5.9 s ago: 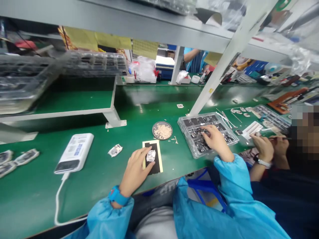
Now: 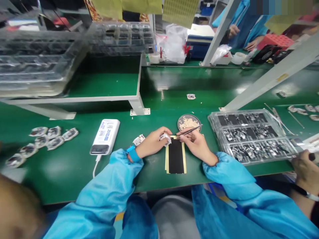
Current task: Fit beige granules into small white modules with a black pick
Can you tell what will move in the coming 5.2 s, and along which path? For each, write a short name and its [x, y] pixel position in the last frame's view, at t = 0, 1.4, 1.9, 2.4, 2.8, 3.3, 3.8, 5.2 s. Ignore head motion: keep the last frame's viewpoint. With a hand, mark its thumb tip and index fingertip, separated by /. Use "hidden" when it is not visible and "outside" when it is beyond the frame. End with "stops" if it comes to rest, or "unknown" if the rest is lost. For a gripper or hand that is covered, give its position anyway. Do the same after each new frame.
small white module: [166, 138] [163, 137] [164, 137] [165, 137] [165, 138] [166, 138] [170, 137] [171, 143]
black pick: [189, 131] hidden hidden [274, 131] [258, 127] [241, 137] [214, 154] [213, 156]
left hand: [168, 139]/[171, 135] [168, 134]/[164, 131] unknown
right hand: [181, 138]/[181, 133] [316, 140]/[297, 145] outside/[314, 147] [299, 128]/[284, 132] [255, 130]/[257, 128] [262, 130]/[263, 130] [217, 145]/[207, 138] [204, 157]/[203, 156]

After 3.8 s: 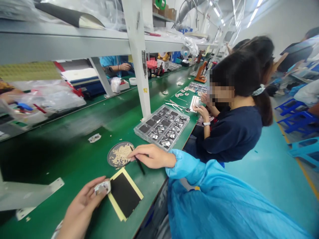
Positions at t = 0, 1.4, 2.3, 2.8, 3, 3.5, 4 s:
small white module: [103, 188] [106, 192] [104, 193] [96, 194] [98, 197] [104, 196] [106, 194]
black pick: [140, 165] [150, 163] [110, 167] [112, 165] [116, 161] [117, 163] [114, 163]
left hand: [109, 186]/[105, 177] [111, 188]/[109, 183] [101, 191]/[108, 181] [94, 190]/[99, 183] [96, 191]/[102, 184] [103, 190]/[110, 185] [105, 191]/[111, 181]
right hand: [138, 157]/[127, 159] [144, 171]/[146, 169] [107, 182]/[102, 178] [108, 181]/[112, 175] [109, 175]/[114, 170] [111, 177]/[114, 171] [107, 176]/[110, 172]

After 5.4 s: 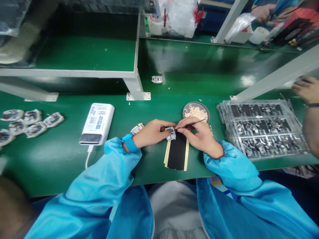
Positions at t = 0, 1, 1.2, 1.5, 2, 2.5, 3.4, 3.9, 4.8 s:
black pick: [192, 124] [194, 126] [194, 127] [193, 126] [193, 124] [193, 125] [193, 128] [193, 128] [201, 126]
right hand: [179, 131]/[180, 128] [180, 132]/[181, 128] [180, 132]/[180, 129] [180, 132]/[180, 128] [180, 131]/[180, 128] [181, 132]/[182, 129] [181, 133]/[181, 131] [180, 134]/[180, 131] [185, 132]/[188, 128]

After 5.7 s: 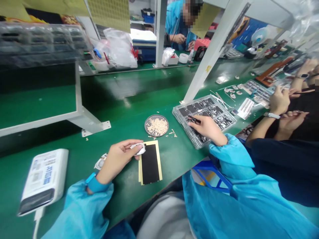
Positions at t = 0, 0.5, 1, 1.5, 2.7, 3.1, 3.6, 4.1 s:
small white module: [139, 149] [140, 152] [138, 157] [136, 149] [137, 142] stops
black pick: [194, 120] [197, 117] [148, 134] [154, 131] [152, 132] [152, 132] [151, 134] [149, 134]
left hand: [143, 145]/[143, 142] [144, 145]/[145, 145] [144, 147]/[143, 150] [140, 141]/[140, 145] [140, 146]/[141, 134] stops
right hand: [190, 122]/[191, 117] [190, 120]/[194, 119] [139, 142]/[137, 139] [144, 138]/[146, 138] [143, 140]/[147, 143] [143, 139]/[147, 142] [141, 143]/[143, 136] [139, 143]/[141, 140]

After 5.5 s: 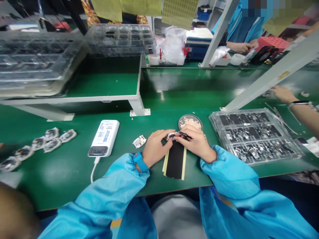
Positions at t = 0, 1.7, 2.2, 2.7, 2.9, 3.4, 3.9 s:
small white module: [172, 135] [162, 96] stops
black pick: [185, 135] [190, 130] [194, 127] [187, 129] [186, 129] [188, 132] [186, 133]
small white module: hidden hidden [114, 129] [166, 138] stops
right hand: [176, 138]/[176, 136] [187, 130]/[187, 133] [186, 132]/[187, 132] [178, 135]/[179, 133] [177, 136]/[178, 133] [179, 135]/[179, 133] [176, 137]/[176, 134]

